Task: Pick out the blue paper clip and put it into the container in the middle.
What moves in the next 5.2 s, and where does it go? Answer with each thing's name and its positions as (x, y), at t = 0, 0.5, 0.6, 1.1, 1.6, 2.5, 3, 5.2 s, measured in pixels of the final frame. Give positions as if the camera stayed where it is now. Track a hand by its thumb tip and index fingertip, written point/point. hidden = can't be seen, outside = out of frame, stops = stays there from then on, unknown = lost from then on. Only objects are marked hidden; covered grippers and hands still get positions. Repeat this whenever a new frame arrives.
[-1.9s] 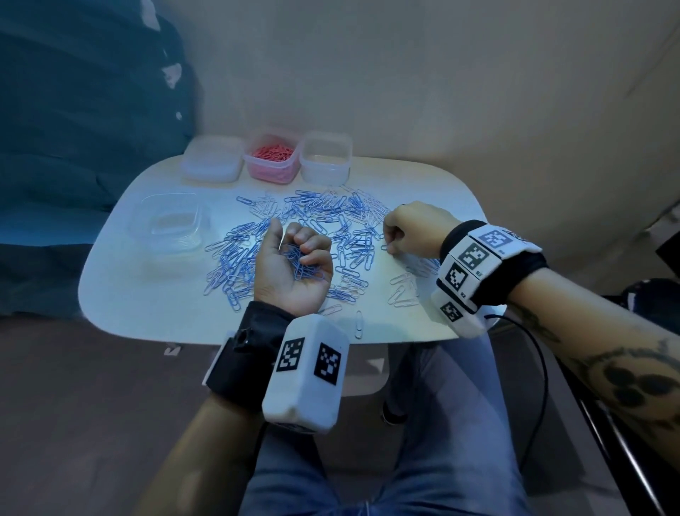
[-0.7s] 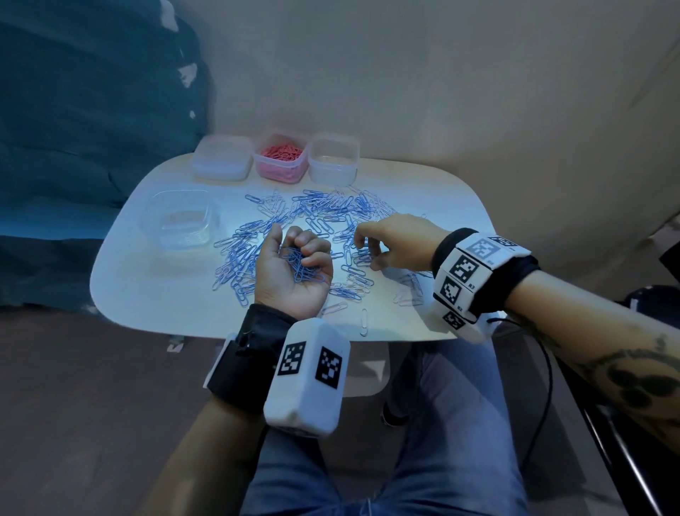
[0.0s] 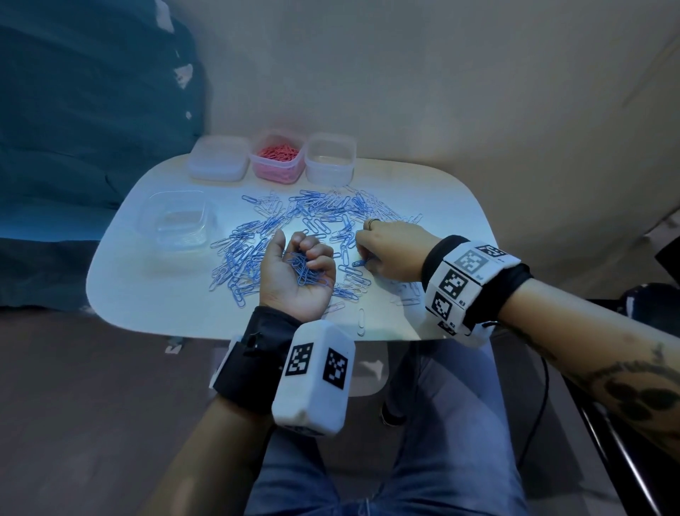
bunch of blue paper clips: (305, 269) (322, 265) (322, 261) (304, 260) (311, 261) (278, 261) stops
left hand: (285, 227)/(298, 244) (301, 229)/(336, 218) (304, 229)/(336, 213) (284, 229)/(316, 210) (292, 230)/(325, 209) (264, 229)/(281, 220) (274, 227)/(280, 221) (272, 226)/(277, 219)
right hand: (364, 253)/(362, 250) (319, 251)/(322, 242) (327, 223)/(337, 218) (379, 267)/(377, 245) (390, 255)/(392, 258) (369, 200)/(365, 204) (366, 233)/(367, 214) (355, 208)/(356, 204)

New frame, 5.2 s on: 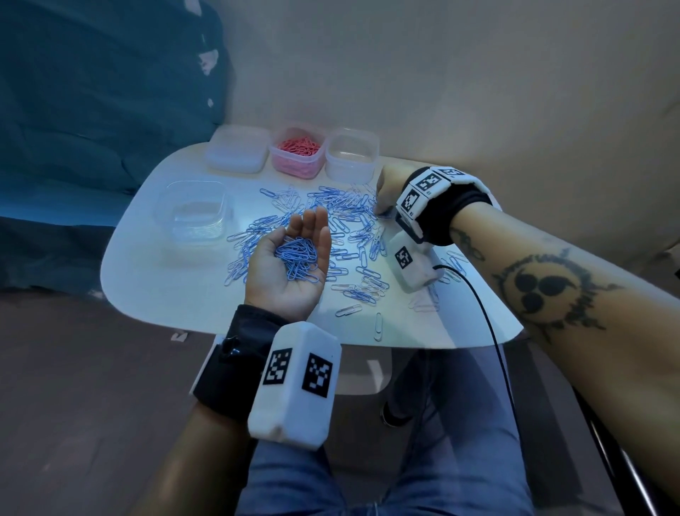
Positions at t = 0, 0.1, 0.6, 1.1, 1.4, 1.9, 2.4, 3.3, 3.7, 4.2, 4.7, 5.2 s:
bunch of blue paper clips: (296, 257) (296, 257) (337, 251) (319, 237) (307, 249) (324, 259) (332, 261) (339, 267) (329, 261) (172, 181) (202, 209) (202, 209)
left hand: (292, 223)/(299, 217) (291, 224)/(300, 217) (326, 220)/(346, 207) (302, 207)/(325, 186) (288, 211)/(319, 204) (310, 217)/(339, 217) (317, 213)/(347, 230) (325, 220)/(368, 216) (308, 228)/(349, 211) (164, 139)/(158, 150) (196, 170)/(209, 184) (261, 263)/(240, 254)
right hand: (375, 208)/(374, 203) (373, 212)/(381, 213) (353, 219)/(359, 218) (357, 182)/(354, 186) (301, 218)/(301, 213) (326, 225)/(330, 229) (334, 227)/(337, 229) (329, 244)/(339, 249) (363, 185)/(376, 190) (292, 201)/(314, 211) (289, 191)/(289, 192) (267, 196)/(271, 192)

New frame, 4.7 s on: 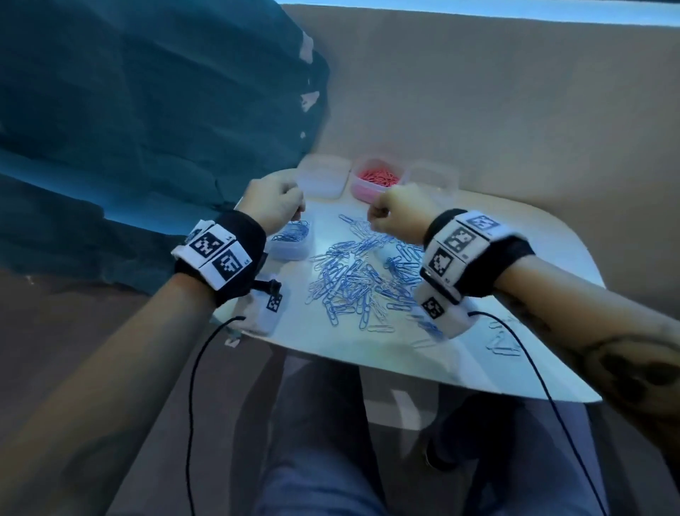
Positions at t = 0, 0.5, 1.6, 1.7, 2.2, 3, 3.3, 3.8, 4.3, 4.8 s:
small bunch of blue paper clips: hidden hidden hidden hidden hidden (379, 256) (400, 258) (411, 272) (400, 261) (393, 254)
white paper clip: hidden hidden hidden hidden hidden hidden hidden (401, 271) (388, 269) (380, 265)
left hand: (292, 195)/(303, 209) (340, 285)/(322, 275) (363, 300)/(349, 275) (360, 300)/(349, 278) (358, 285)/(344, 278) (387, 248)/(381, 258) (412, 244)/(411, 253) (398, 227)/(438, 241) (394, 237)/(412, 237) (369, 237)/(407, 221)
right hand: (373, 219)/(371, 220) (348, 222)/(350, 218) (373, 271)/(365, 259) (374, 271)/(368, 260) (387, 267)/(383, 262) (409, 239)/(412, 235) (417, 237)/(423, 234) (404, 246)/(421, 244) (402, 280)/(424, 285) (419, 249)/(425, 249)

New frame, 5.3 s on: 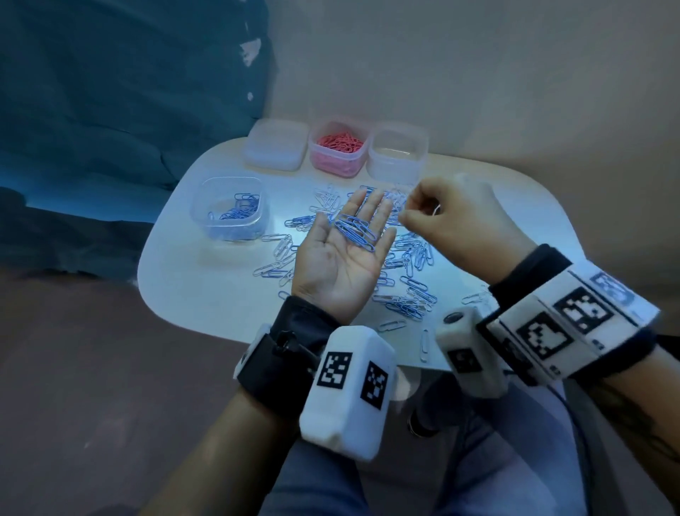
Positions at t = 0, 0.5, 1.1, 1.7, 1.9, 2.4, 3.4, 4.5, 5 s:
small bunch of blue paper clips: (356, 231) (359, 234) (356, 253) (367, 262) (368, 259) (259, 219) hidden hidden hidden
small bunch of blue paper clips: hidden hidden hidden hidden hidden hidden hidden (366, 240) (462, 260)
left hand: (322, 214)/(367, 196) (335, 209)/(384, 201) (332, 211)/(386, 195) (341, 225)/(388, 214) (341, 218)/(388, 206) (272, 184)/(263, 199) (241, 179)/(249, 177) (342, 213)/(379, 185) (433, 213)/(498, 189)
right hand: (397, 208)/(402, 216) (371, 237)/(369, 245) (371, 235)/(369, 234) (362, 239)/(366, 240) (352, 221)/(354, 221) (392, 223)/(396, 225) (314, 233)/(306, 221) (377, 256)/(385, 226) (506, 259)/(501, 263)

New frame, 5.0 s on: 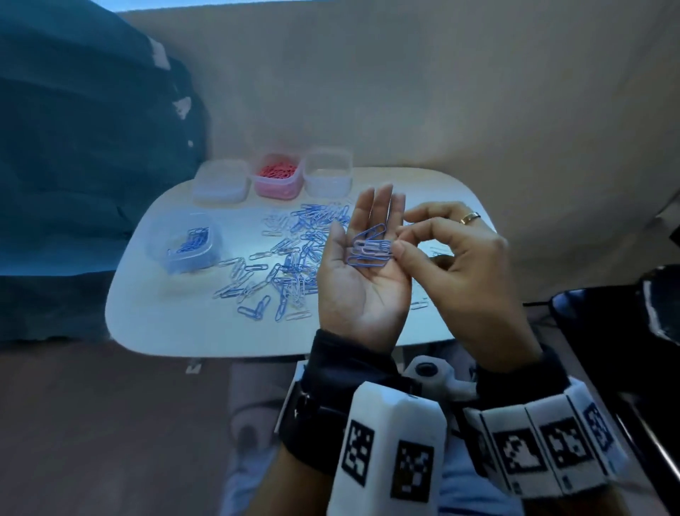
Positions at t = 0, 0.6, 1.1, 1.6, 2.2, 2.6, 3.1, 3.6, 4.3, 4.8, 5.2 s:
small bunch of blue paper clips: (369, 249) (357, 248) (356, 255) (361, 256) (368, 252) (366, 255) (248, 251) hidden hidden hidden hidden
left hand: (341, 216)/(378, 190) (322, 218)/(368, 197) (328, 228)/(378, 206) (339, 223)/(376, 206) (366, 212)/(383, 203) (350, 225)/(379, 213) (238, 213)/(249, 226) (204, 216)/(204, 233) (220, 244)/(197, 255) (275, 219)/(260, 216) (308, 231)/(303, 243)
right hand: (395, 241)/(390, 245) (370, 224)/(373, 234) (366, 260)/(364, 250) (379, 255)/(385, 262) (378, 251)/(388, 253) (378, 238)/(387, 234) (360, 233)/(365, 226) (323, 238)/(333, 237) (346, 241)/(333, 216) (334, 237)/(335, 227) (335, 230)/(328, 225)

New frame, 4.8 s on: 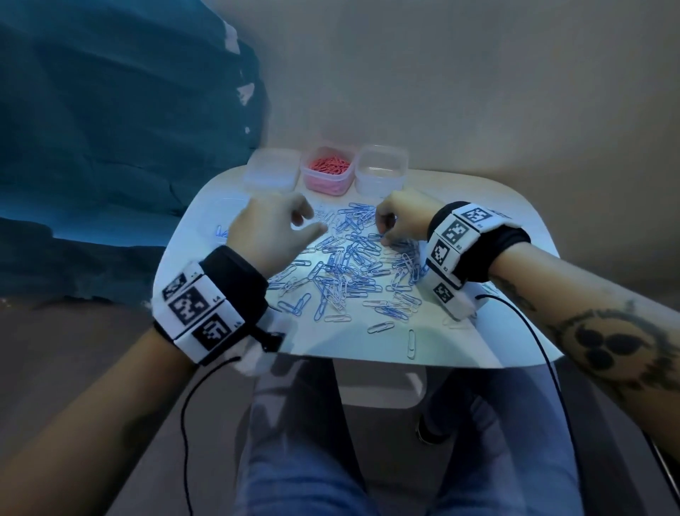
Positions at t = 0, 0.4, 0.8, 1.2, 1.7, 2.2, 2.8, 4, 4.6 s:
few blue paper clips: hidden hidden (365, 213) (348, 240) (331, 252) (349, 246) (371, 249) hidden hidden
pinch of blue paper clips: hidden hidden hidden hidden hidden hidden hidden (410, 237) (409, 188)
left hand: (327, 217)/(311, 212) (358, 233)/(351, 244) (331, 204)/(370, 203) (325, 209)/(367, 189) (325, 222)/(345, 207) (334, 229)/(362, 207) (347, 227)/(372, 224) (375, 251)/(370, 245) (380, 193)/(378, 197)
right hand: (381, 241)/(382, 230) (382, 233)/(375, 227) (368, 226)/(373, 223) (379, 226)/(380, 223) (393, 224)/(395, 222) (345, 249)/(353, 253) (371, 222)/(377, 220) (412, 236)/(410, 233) (410, 198)/(413, 198)

